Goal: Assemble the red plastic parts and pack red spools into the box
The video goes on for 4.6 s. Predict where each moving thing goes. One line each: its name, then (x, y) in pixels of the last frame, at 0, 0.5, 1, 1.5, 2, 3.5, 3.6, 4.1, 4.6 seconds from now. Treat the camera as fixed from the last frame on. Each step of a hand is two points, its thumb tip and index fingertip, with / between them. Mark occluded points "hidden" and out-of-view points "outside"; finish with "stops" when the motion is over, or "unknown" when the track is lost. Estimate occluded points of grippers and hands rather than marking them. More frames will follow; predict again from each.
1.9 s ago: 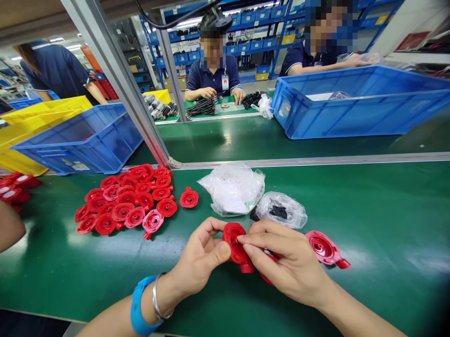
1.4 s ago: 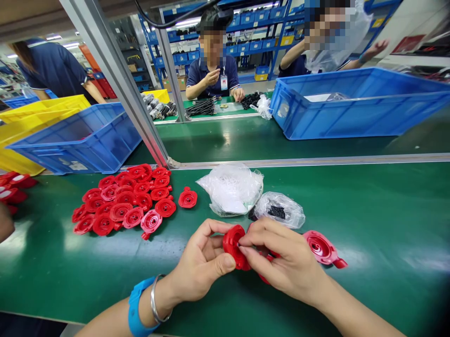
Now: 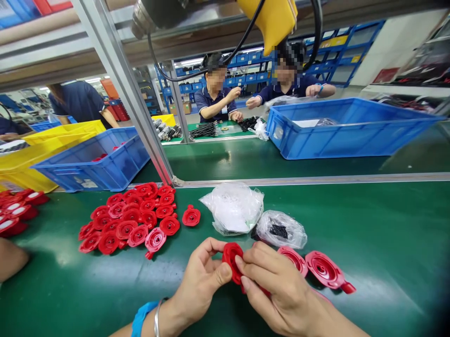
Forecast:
red plastic round housing with spout: (233, 261) (230, 259) (220, 260) (178, 260) (168, 248) stops
left hand: (232, 269)/(229, 255) (227, 249)/(231, 249) (226, 254)/(225, 247) (175, 259)/(181, 244) (182, 256)/(188, 241) (231, 209)/(233, 208) (229, 208)/(233, 208) (239, 216)/(238, 215) (242, 269)/(237, 271)
right hand: (248, 277)/(235, 275) (241, 268)/(230, 256) (249, 268)/(240, 250) (253, 265)/(246, 251) (316, 275)/(306, 251) (273, 225)/(267, 223) (276, 225)/(269, 222) (271, 239)/(263, 229) (250, 273)/(243, 275)

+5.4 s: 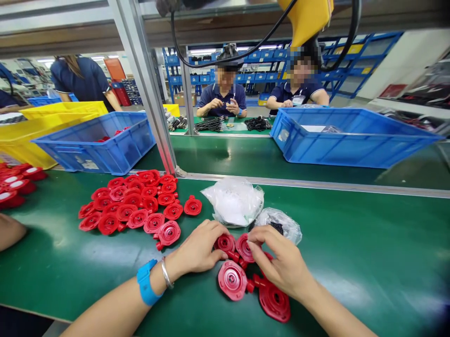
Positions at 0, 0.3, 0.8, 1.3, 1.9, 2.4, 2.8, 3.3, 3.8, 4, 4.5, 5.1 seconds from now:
red plastic round housing with spout: (226, 244) (234, 243) (242, 254) (242, 253) (243, 249) (238, 240) (237, 240) (238, 243) (238, 243) (237, 243) (241, 249) (243, 252)
left hand: (226, 256)/(230, 240) (233, 243)/(239, 233) (242, 261)/(247, 245) (246, 261)/(249, 246) (244, 255)/(250, 241) (239, 244)/(240, 228) (236, 245)/(239, 228) (238, 246)/(240, 230) (240, 247)/(241, 232) (238, 247)/(240, 232) (241, 254)/(245, 236) (243, 259)/(245, 241)
right hand: (254, 243)/(251, 245) (262, 249)/(257, 246) (258, 255)/(252, 253) (259, 252)/(252, 252) (260, 261)/(249, 262) (279, 226)/(277, 233) (277, 222)/(277, 228) (277, 227)/(278, 235) (275, 223)/(275, 228) (284, 220)/(283, 224) (260, 251)/(255, 251) (254, 251)/(252, 252)

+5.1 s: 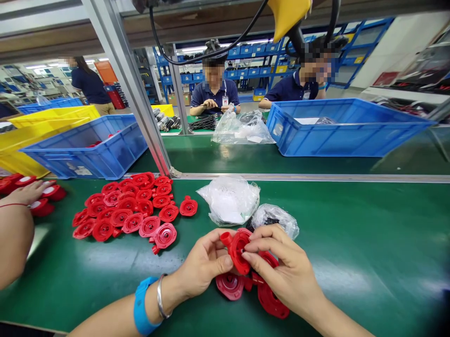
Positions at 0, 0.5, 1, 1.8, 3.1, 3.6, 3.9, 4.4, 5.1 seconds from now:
red plastic round housing with spout: (239, 252) (238, 254) (239, 258) (240, 251) (239, 250) (238, 249) (239, 247) (241, 253) (244, 261)
left hand: (236, 260)/(239, 240) (237, 264)/(239, 240) (239, 268)/(241, 245) (237, 254)/(239, 240) (235, 253)/(238, 239) (236, 251)/(237, 241) (236, 249)/(238, 240) (239, 256)/(239, 245) (240, 266)/(244, 252)
right hand: (248, 250)/(246, 251) (249, 253)/(244, 254) (248, 257)/(245, 259) (251, 253)/(245, 250) (257, 260)/(246, 252) (253, 259)/(245, 265) (253, 250)/(244, 248) (250, 251)/(247, 255) (249, 263)/(250, 267)

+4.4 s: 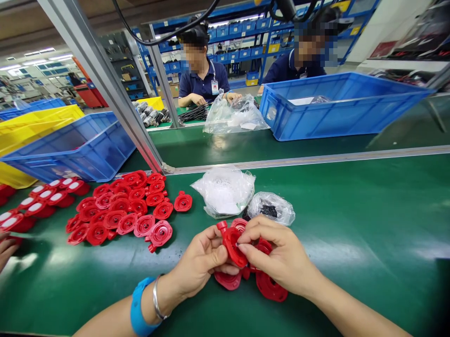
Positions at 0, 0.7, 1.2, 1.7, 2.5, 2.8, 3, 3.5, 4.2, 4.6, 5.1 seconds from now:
red plastic round housing with spout: (233, 246) (238, 254) (234, 248) (232, 244) (232, 247) (232, 245) (234, 246) (235, 250) (231, 250) (141, 201) (141, 205)
left hand: (231, 250)/(233, 238) (232, 260)/(238, 245) (228, 248)/(233, 241) (227, 243)/(230, 239) (229, 251)/(231, 239) (228, 251)/(228, 237) (232, 256)/(230, 240) (232, 261)/(233, 236) (227, 277)/(234, 239) (132, 203)/(139, 191) (190, 214)/(195, 206)
right hand: (243, 244)/(240, 248) (243, 255)/(243, 259) (250, 252)/(237, 247) (248, 255)/(235, 253) (248, 259)/(233, 260) (253, 251)/(238, 250) (251, 240)/(242, 235) (243, 249)/(238, 238) (230, 252)/(229, 245) (246, 238)/(246, 222) (259, 216)/(258, 216)

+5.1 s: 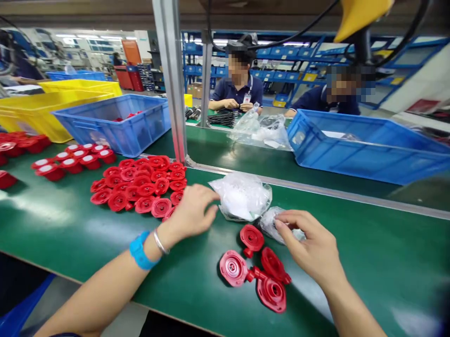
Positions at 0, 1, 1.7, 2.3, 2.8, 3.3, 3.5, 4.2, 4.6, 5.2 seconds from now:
red plastic round housing with spout: (233, 268) (233, 268) (235, 269) (233, 253) (231, 252) (231, 252) (231, 252) (232, 250) (241, 248) (243, 254)
left hand: (213, 204)/(218, 198) (242, 196)/(241, 196) (246, 258)/(245, 235) (233, 269)/(240, 241) (240, 203)/(239, 202) (243, 195)/(243, 197) (257, 226)/(250, 219) (230, 263)/(236, 242) (238, 258)/(254, 229) (240, 261)/(258, 232)
right hand: (280, 223)/(278, 223) (287, 220)/(284, 221) (278, 225)/(276, 230) (264, 235)/(261, 237) (284, 222)/(277, 222) (286, 218)/(280, 219) (276, 233)/(269, 227) (258, 241)/(256, 240) (252, 246)/(247, 245) (251, 252)/(247, 256)

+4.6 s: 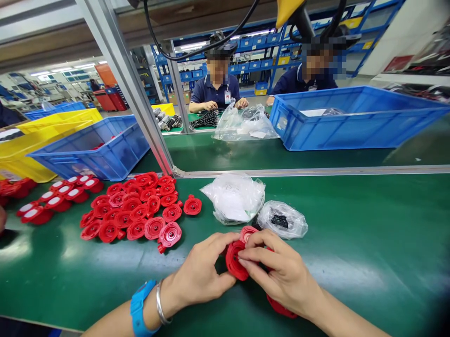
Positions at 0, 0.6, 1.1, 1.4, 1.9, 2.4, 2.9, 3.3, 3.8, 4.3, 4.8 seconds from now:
left hand: (236, 273)/(245, 238) (238, 275)/(247, 242) (251, 286)/(243, 234) (251, 288)/(243, 237) (249, 281)/(241, 234) (243, 278)/(243, 237) (242, 275)/(242, 236) (243, 273)/(243, 235) (243, 274)/(243, 237) stops
right hand: (247, 256)/(240, 257) (247, 264)/(244, 269) (263, 261)/(248, 253) (257, 269)/(241, 263) (267, 256)/(252, 250) (276, 220)/(274, 225) (286, 214)/(279, 212) (265, 233)/(263, 233) (246, 256)/(240, 256) (250, 257)/(241, 256) (251, 261)/(236, 253)

